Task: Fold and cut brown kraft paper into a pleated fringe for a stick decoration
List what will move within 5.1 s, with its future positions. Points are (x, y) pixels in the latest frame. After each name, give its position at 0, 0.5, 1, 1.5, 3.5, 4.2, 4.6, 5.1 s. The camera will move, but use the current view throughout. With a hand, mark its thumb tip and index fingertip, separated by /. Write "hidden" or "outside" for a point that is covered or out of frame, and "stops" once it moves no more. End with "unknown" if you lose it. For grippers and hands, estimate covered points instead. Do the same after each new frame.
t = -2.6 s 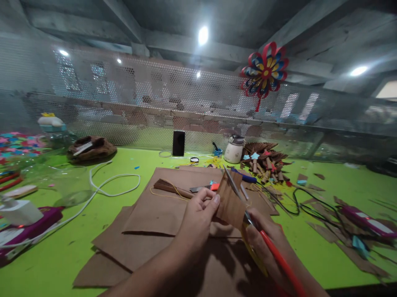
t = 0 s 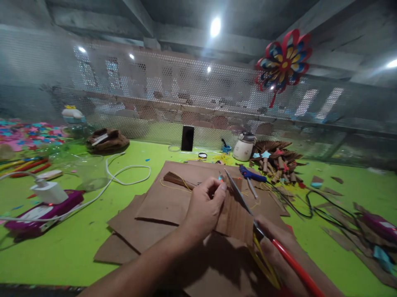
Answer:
red and yellow scissors: (258, 229) (257, 230) (258, 230) (255, 226) (280, 211) stops
small pleated kraft paper piece: (235, 214) (234, 214) (235, 214) (233, 215) (223, 201) (221, 187) (227, 190) (226, 188)
left hand: (227, 184)/(226, 195) (226, 185)/(225, 195) (226, 185)/(225, 196) (228, 184)/(225, 194) (228, 188)/(227, 191) (218, 188)/(222, 192) (223, 191)/(223, 195) (227, 197)/(229, 202)
right hand: (258, 238)/(243, 232) (255, 235)/(241, 234) (252, 235)/(241, 232) (249, 234)/(247, 238) unknown

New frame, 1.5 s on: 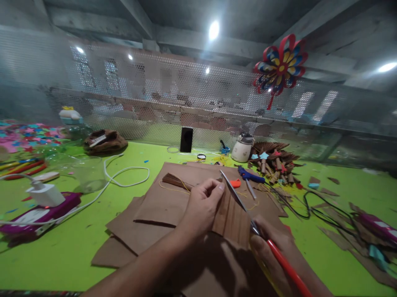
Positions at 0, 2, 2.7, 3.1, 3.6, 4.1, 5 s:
red and yellow scissors: (254, 228) (278, 212) stops
small pleated kraft paper piece: (233, 216) (222, 203) (220, 188) (226, 192) stops
left hand: (227, 186)/(224, 196) (227, 190)/(226, 192) (217, 189)/(221, 194) (222, 193)/(222, 196) (226, 198)/(228, 203) (222, 194)/(224, 188) (228, 198)/(228, 189)

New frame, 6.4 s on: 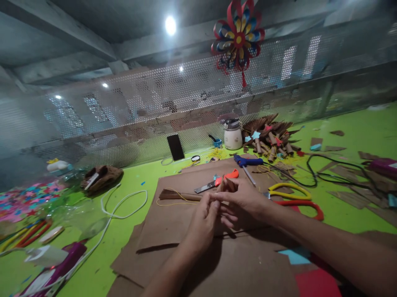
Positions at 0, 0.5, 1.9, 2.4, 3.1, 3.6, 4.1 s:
small pleated kraft paper piece: (224, 186) (227, 189) (220, 190) (220, 192) (220, 194) (225, 192) (212, 191)
left hand: (224, 199)/(226, 200) (226, 200)/(221, 208) (222, 200)/(222, 205) (220, 202)/(217, 208) (218, 201)/(224, 207) (228, 204)/(230, 203) (221, 199)/(223, 198)
right hand: (214, 195)/(223, 199) (228, 171)/(236, 177) (218, 199)/(225, 204) (217, 206)/(215, 201) (221, 184)/(223, 189) (220, 187)/(225, 194) (220, 188)/(229, 196)

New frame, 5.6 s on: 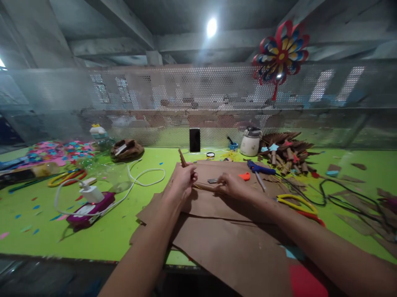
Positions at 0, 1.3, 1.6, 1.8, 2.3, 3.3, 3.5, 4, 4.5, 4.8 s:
small pleated kraft paper piece: (184, 162) hidden (197, 157) (200, 159) (206, 162) (167, 182) stops
large kraft paper sheet: (233, 249) (233, 249) (233, 249) (233, 249) (233, 249) (213, 243) (212, 241) (215, 234) (225, 241) (226, 241)
left hand: (198, 166)/(192, 165) (216, 176)/(222, 172) (205, 169)/(207, 161) (194, 162)/(194, 155) (208, 167)/(212, 163) (168, 186)/(165, 185) (165, 184)/(164, 183) (178, 198)/(179, 188) (217, 274)/(222, 243) (223, 269)/(226, 243)
right hand: (218, 187)/(220, 188) (206, 170)/(206, 167) unknown

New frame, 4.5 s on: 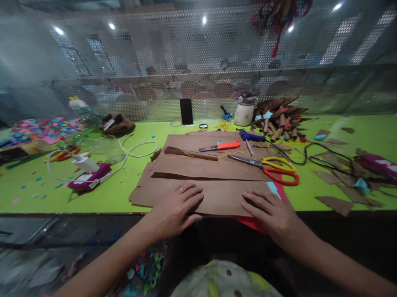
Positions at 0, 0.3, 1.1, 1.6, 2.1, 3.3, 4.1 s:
large kraft paper sheet: (211, 197) (212, 197) (209, 202) (207, 202) (211, 199) (214, 191) (215, 190)
left hand: (199, 217)/(205, 197) (204, 214)/(208, 197) (203, 222)/(212, 209) (189, 223)/(202, 208) (172, 214)/(185, 207) (179, 187)/(176, 192) (179, 185)/(178, 187)
right hand: (260, 212)/(242, 204) (260, 214)/(243, 204) (271, 220)/(252, 208) (269, 220)/(255, 204) (277, 214)/(258, 207) (258, 186)/(267, 194) (255, 185)/(265, 192)

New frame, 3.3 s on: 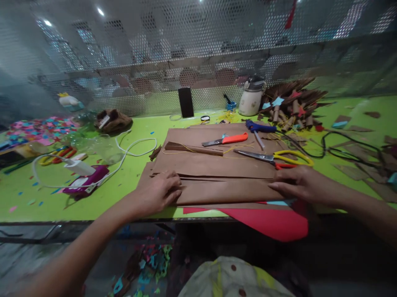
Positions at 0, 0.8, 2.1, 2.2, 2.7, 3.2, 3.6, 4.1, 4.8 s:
large kraft paper sheet: (220, 192) (222, 191) (217, 196) (218, 196) (222, 165) (215, 163) (215, 163) (216, 167) (217, 164)
left hand: (182, 190)/(179, 194) (181, 187)/(180, 189) (198, 198)/(198, 201) (196, 198)/(196, 200) (212, 159)/(207, 164) (211, 161)/(206, 165) (209, 162)/(207, 166) (210, 165)/(207, 164) (220, 190)/(220, 174)
right hand: (271, 186)/(281, 194) (267, 184)/(278, 191) (235, 190)/(239, 190) (237, 189)/(244, 190) (239, 158)/(242, 158) (223, 178)/(220, 170) (217, 193)/(212, 170) (226, 198)/(217, 174) (218, 195)/(215, 172)

